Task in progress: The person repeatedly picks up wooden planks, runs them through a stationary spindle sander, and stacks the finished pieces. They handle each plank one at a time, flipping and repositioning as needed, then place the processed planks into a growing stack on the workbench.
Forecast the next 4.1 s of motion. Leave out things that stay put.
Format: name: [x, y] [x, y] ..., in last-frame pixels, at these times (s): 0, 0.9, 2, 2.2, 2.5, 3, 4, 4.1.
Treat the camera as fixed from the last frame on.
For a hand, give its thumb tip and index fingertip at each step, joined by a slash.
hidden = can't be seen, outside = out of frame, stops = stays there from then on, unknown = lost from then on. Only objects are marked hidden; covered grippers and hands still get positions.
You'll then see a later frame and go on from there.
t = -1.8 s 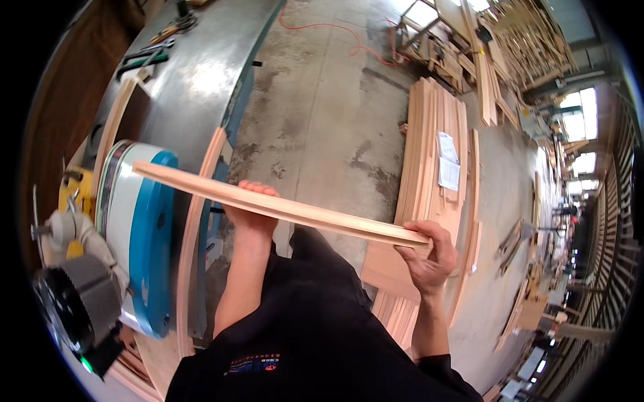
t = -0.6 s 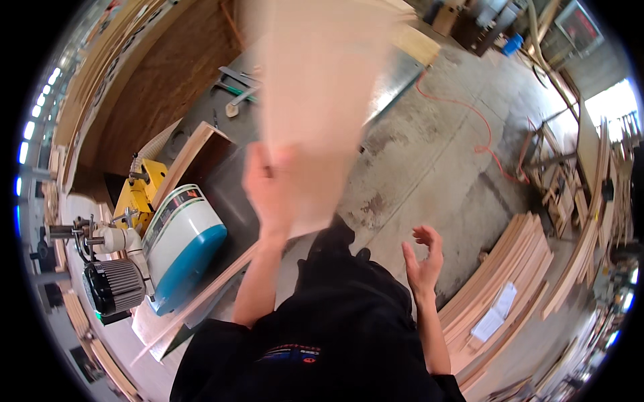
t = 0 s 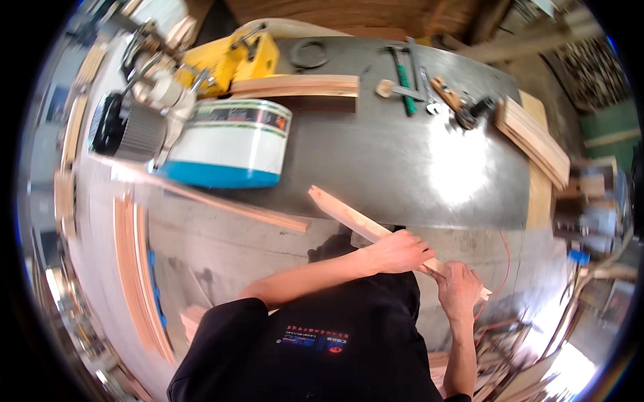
short wooden plank: [392, 241] [458, 172] [412, 178] [400, 159] [372, 136] [344, 130] [326, 133] [324, 132]
left hand: [424, 271]/[418, 256] [341, 197]/[347, 189] [409, 213]/[404, 191] [397, 194]/[389, 172] [367, 171]/[357, 150] [333, 166]/[324, 145] [329, 311]/[330, 306] [332, 315]/[333, 309]
right hand: [436, 275]/[449, 268] [503, 200]/[513, 195] [463, 216]/[473, 229] [454, 197]/[467, 209] [431, 163]/[445, 173] [399, 151]/[417, 160] [374, 148]/[388, 150] [372, 148]/[387, 150]

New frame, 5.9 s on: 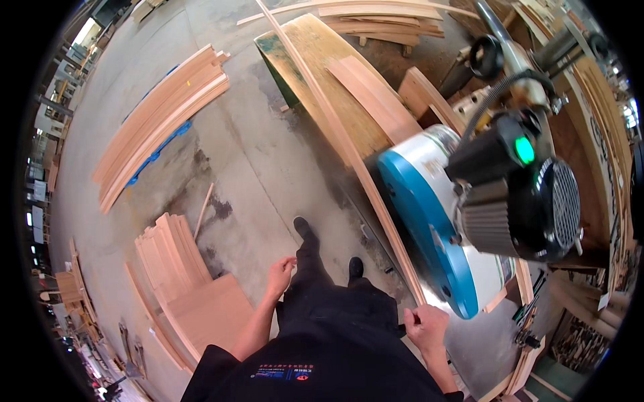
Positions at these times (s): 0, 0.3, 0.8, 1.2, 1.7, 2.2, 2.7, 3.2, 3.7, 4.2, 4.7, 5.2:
short wooden plank: [377, 100] [377, 100] [376, 95] [380, 85] [206, 71] [174, 232] [211, 308] [241, 367] outside outside [448, 392] [452, 393]
left hand: [289, 263]/[294, 259] [246, 228]/[251, 224] [233, 235]/[237, 232] [234, 190]/[237, 189] [196, 94]/[217, 81] [154, 229]/[154, 226] [169, 299]/[173, 305] [200, 345]/[206, 349] outside/[238, 401] outside [420, 372]/[421, 364] [437, 371]/[433, 365]
right hand: [407, 310]/[415, 315] [350, 175]/[364, 140] [372, 115]/[382, 86] [370, 87]/[377, 67] [216, 90]/[199, 55] [223, 200]/[212, 156] [287, 325]/[268, 278] [325, 379]/[311, 347] outside/[316, 390] outside outside outside

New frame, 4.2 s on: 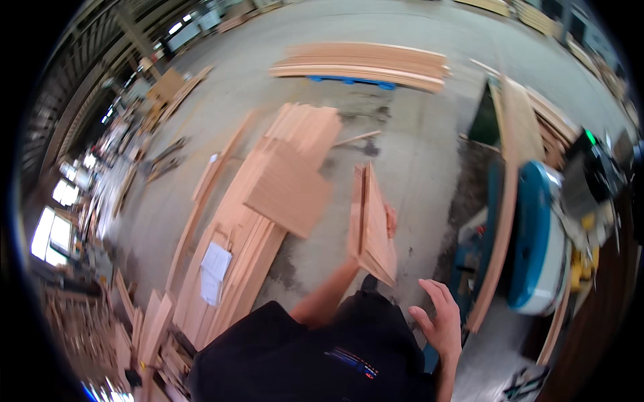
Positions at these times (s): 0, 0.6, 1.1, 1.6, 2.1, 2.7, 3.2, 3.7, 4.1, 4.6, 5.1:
short wooden plank: [372, 223] [501, 353] [502, 358] [497, 346] [493, 379] outside outside [492, 387] [517, 357] [522, 349] [524, 341]
left hand: [376, 209]/[385, 225] [481, 294]/[474, 302] [493, 305]/[478, 316] [484, 296]/[467, 302] [479, 399]/[477, 381] outside outside [472, 383]/[489, 373] [497, 337]/[512, 330] [489, 355]/[502, 348] [495, 349]/[505, 341]
right hand: [410, 311]/[424, 284] outside/[498, 377] [492, 383]/[498, 384] [507, 373]/[498, 373] outside outside outside outside [486, 388]/[473, 398] [495, 381]/[482, 391] [493, 383]/[497, 380]

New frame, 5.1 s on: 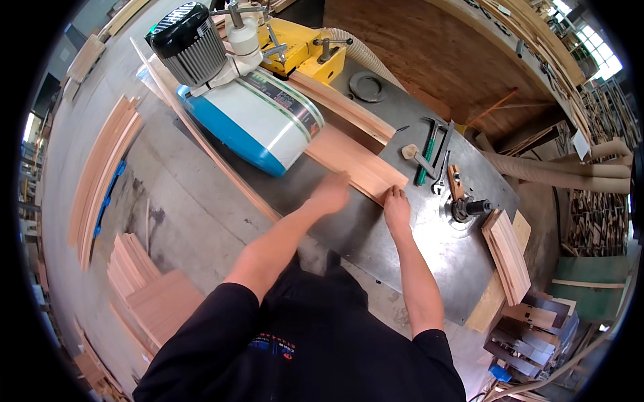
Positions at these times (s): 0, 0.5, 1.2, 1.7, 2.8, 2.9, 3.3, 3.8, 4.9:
short wooden plank: hidden hidden hidden [189, 66] [189, 66] [187, 67] [217, 68] [195, 63] [149, 18]
short wooden plank: [344, 159] [343, 157] [338, 152] [355, 151] hidden hidden hidden hidden hidden
left hand: [342, 193]/[342, 176] [364, 282]/[376, 273] [231, 289]/[234, 284] [210, 301]/[214, 296] [167, 247]/[171, 244] [167, 242]/[171, 240] [139, 198]/[143, 199] [116, 140]/[119, 141] [122, 50]/[128, 49]
right hand: [392, 200]/[392, 194] [380, 192]/[382, 184] [368, 185]/[368, 180] [364, 175]/[365, 171] [164, 84]/[165, 68] [176, 79]/[179, 63] [205, 78]/[212, 59] [184, 68]/[187, 51] [145, 20]/[146, 26]

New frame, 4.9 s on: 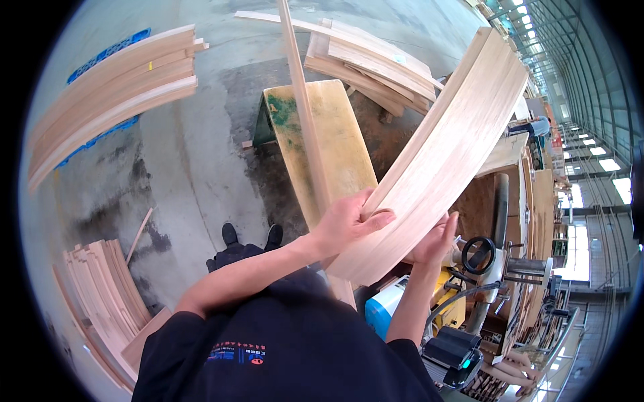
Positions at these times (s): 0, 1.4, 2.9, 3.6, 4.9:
short wooden plank: [443, 161] [388, 145] [432, 207] [428, 235] [444, 248]
long narrow wooden rail: [314, 161] [314, 161] [314, 161] [314, 161] [337, 212]
left hand: [389, 217]/[386, 202] [388, 165]/[386, 152] [252, 187]/[260, 189] [300, 200]/[303, 191] [330, 206]/[330, 203]
right hand: [459, 213]/[435, 192] [418, 191]/[433, 169] [425, 220]/[432, 217] [390, 242]/[398, 236] [337, 233]/[348, 227]

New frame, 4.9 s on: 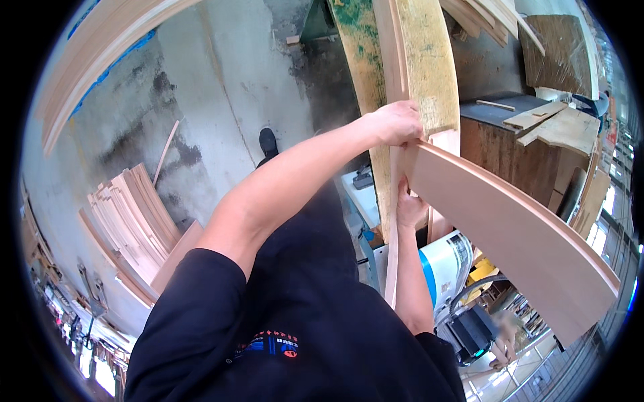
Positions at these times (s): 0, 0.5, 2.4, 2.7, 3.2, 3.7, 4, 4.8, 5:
short wooden plank: [513, 236] [505, 247] [472, 263] [498, 273] [467, 219] [290, 153] [256, 74] [269, 81] [268, 82]
long narrow wooden rail: [399, 136] [399, 138] [343, 123] [364, 108] [364, 108] [374, 109] [377, 90] [398, 111] [398, 111]
left hand: [405, 144]/[406, 140] [402, 147]/[405, 142] [393, 73]/[410, 78] [489, 179]/[532, 144] [510, 258]/[526, 203] [214, 66]/[251, 101] [174, 21]/[172, 53] [189, 64]/[190, 77] [150, 110]/[167, 101]
right hand: [405, 176]/[419, 172] [401, 176]/[413, 175] [508, 311]/[507, 295] [492, 273]/[503, 270] [406, 233]/[432, 222] [388, 188]/[397, 179] [385, 154]/[404, 146] [293, 89]/[271, 91] [291, 87]/[271, 86]

